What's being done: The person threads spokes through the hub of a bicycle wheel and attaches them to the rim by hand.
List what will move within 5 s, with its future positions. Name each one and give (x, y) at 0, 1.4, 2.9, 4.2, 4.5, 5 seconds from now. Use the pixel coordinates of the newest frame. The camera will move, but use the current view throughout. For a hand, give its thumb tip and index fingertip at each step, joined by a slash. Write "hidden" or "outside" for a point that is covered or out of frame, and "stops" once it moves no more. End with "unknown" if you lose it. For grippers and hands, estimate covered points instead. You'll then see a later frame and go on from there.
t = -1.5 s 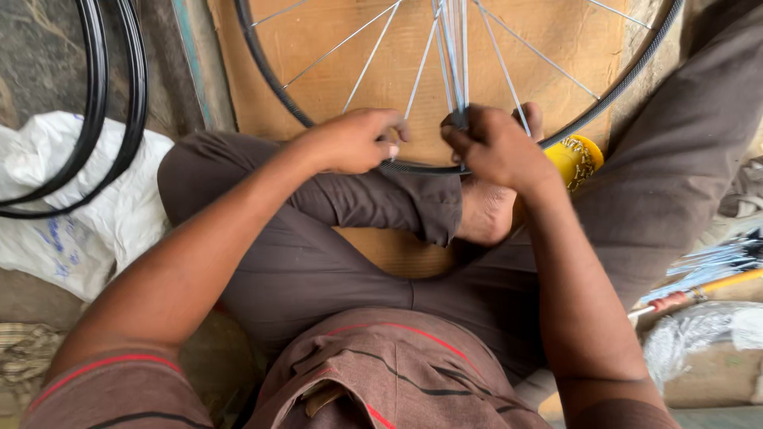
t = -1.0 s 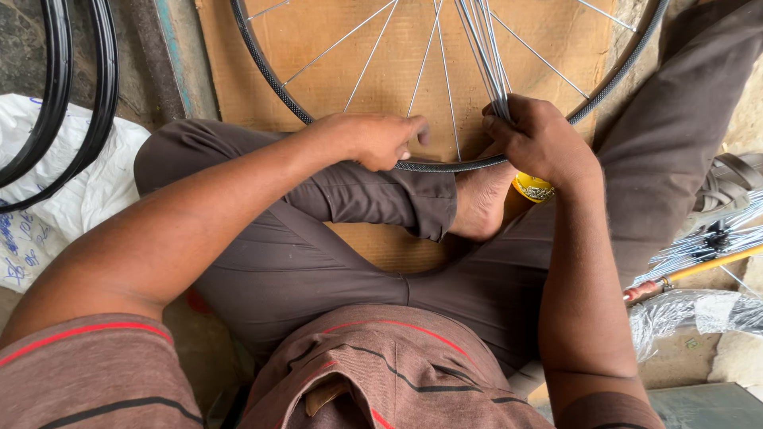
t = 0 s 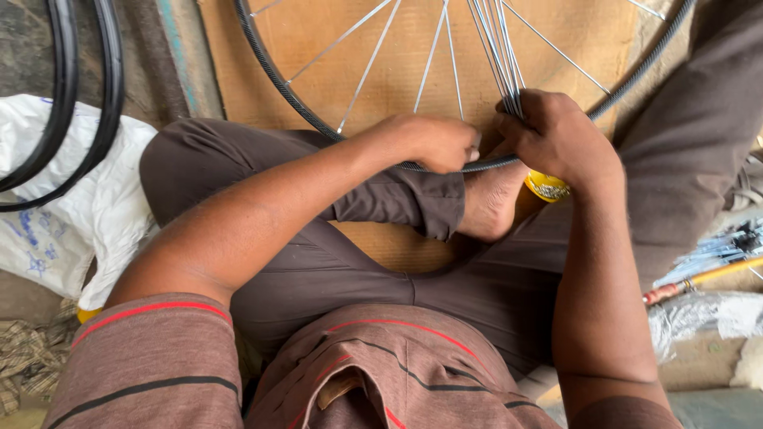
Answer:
black bicycle wheel with silver spokes: (459, 36) (459, 21) outside outside stops
left hand: (475, 156)/(461, 156) (361, 123)/(350, 99) outside (467, 9)/(467, 16) (458, 6)/(452, 14) (456, 6)/(437, 16)
right hand: (502, 120)/(504, 110) (441, 140)/(449, 154) (479, 21)/(495, 11) (476, 23)/(496, 32) outside (502, 51)/(504, 47)

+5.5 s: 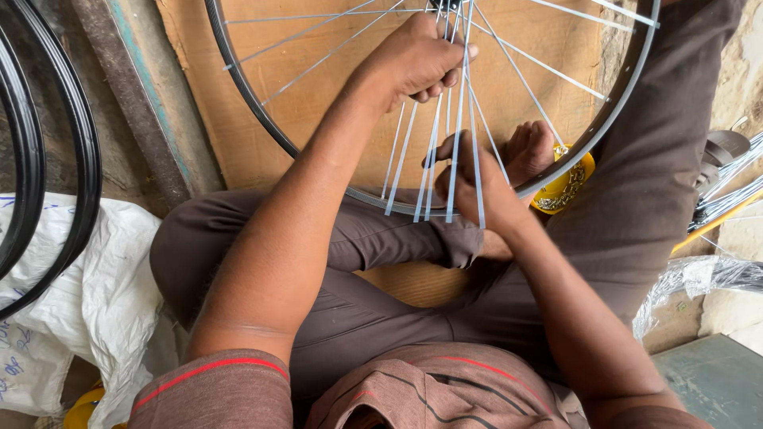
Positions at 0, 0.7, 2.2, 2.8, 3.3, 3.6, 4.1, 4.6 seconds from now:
black bicycle wheel with silver spokes: (441, 30) (451, 33) (453, 81) (452, 74) (455, 75) (454, 72) (453, 61) (448, 66)
left hand: (473, 55)/(454, 71) (385, 36)/(391, 17) (467, 146)/(465, 142) stops
right hand: (444, 171)/(439, 156) (550, 114)/(492, 114) (558, 173)/(564, 180) (546, 168)/(559, 176) (554, 157)/(565, 167) (553, 160)/(562, 166) (551, 161)/(564, 164) (535, 186)/(539, 167)

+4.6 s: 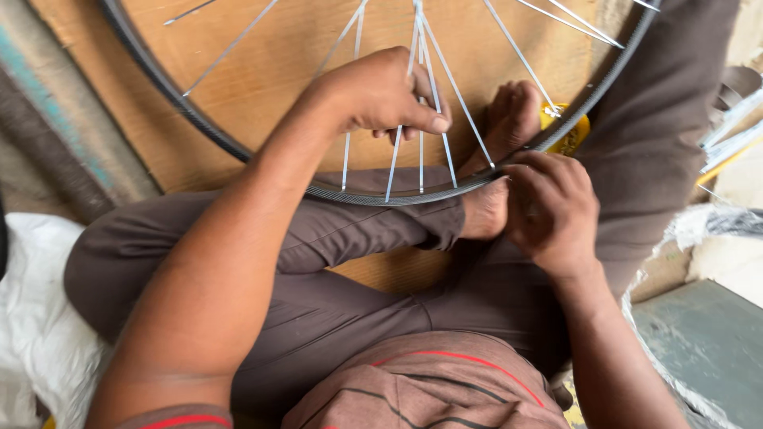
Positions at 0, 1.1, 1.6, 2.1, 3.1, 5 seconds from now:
black bicycle wheel with silver spokes: (405, 33) (411, 40) (409, 43) (411, 24) outside (411, 29)
left hand: (442, 132)/(440, 128) (437, 132)/(433, 123) (437, 137)/(432, 128) (430, 137)/(430, 132) (448, 144)/(442, 139) (432, 152)/(423, 147)
right hand: (518, 178)/(523, 157) (494, 177)/(502, 159) (490, 176)/(500, 160) (457, 216)/(458, 191) (277, 228)/(246, 170) unknown

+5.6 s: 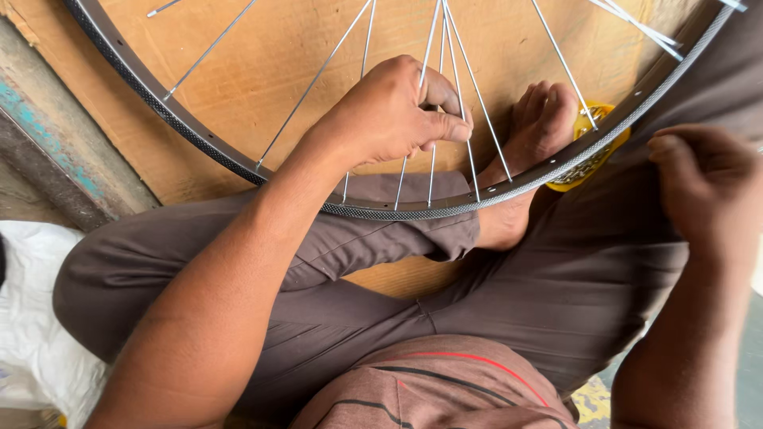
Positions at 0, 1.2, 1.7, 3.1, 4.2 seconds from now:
black bicycle wheel with silver spokes: (429, 36) outside outside (406, 18) (405, 5)
left hand: (468, 135)/(458, 130) (503, 203)/(503, 197) (521, 153)/(520, 143) (506, 120)/(503, 110) (514, 159)/(510, 151)
right hand: (672, 140)/(666, 141) (618, 137)/(596, 138) (572, 172)/(584, 171) (538, 207)/(540, 199) (544, 241)/(526, 231)

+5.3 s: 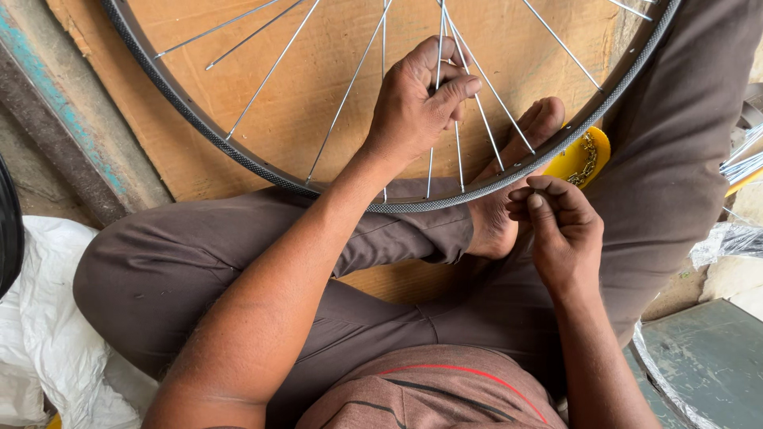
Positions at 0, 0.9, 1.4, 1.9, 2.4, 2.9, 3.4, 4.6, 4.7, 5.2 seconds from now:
black bicycle wheel with silver spokes: (405, 33) (402, 1) outside outside outside outside outside (419, 10) (414, 12) outside
left hand: (478, 82)/(464, 70) (499, 155)/(496, 142) (501, 158)/(496, 142) (512, 164)/(495, 139) (514, 168)/(492, 140) (513, 170)/(493, 143) (505, 177)/(484, 142) (500, 161)/(491, 145) (497, 163)/(489, 147) (476, 176)/(476, 156)
right hand: (533, 197)/(526, 184) (512, 185)/(522, 186) (512, 182)/(523, 183) (515, 189)/(523, 189) (571, 152)/(570, 150) (562, 152)/(563, 151) (573, 163)/(564, 162) (491, 198)/(501, 200) (491, 200)/(501, 201) (477, 205)/(479, 204)

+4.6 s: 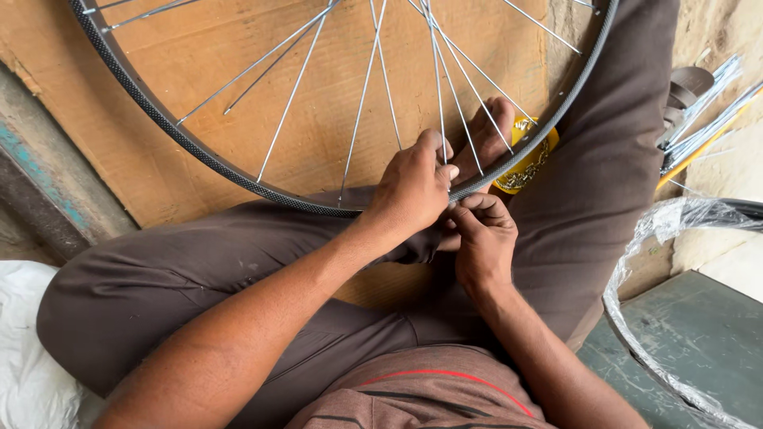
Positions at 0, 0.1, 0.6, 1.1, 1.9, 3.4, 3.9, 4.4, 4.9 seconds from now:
black bicycle wheel with silver spokes: (358, 33) (353, 36) (351, 17) (363, 24) outside outside outside outside (347, 11)
left hand: (453, 166)/(443, 152) (452, 168)/(442, 154) (431, 183)/(429, 164) (432, 198)/(424, 189) (434, 197)/(423, 189) (428, 194)/(418, 187) (436, 191)/(422, 184) (427, 195)/(417, 188) (409, 203)/(406, 195)
right hand: (453, 203)/(462, 204) (454, 205)/(462, 205) (441, 211)/(442, 210) (430, 212)/(435, 208) (429, 212)/(433, 209) unknown

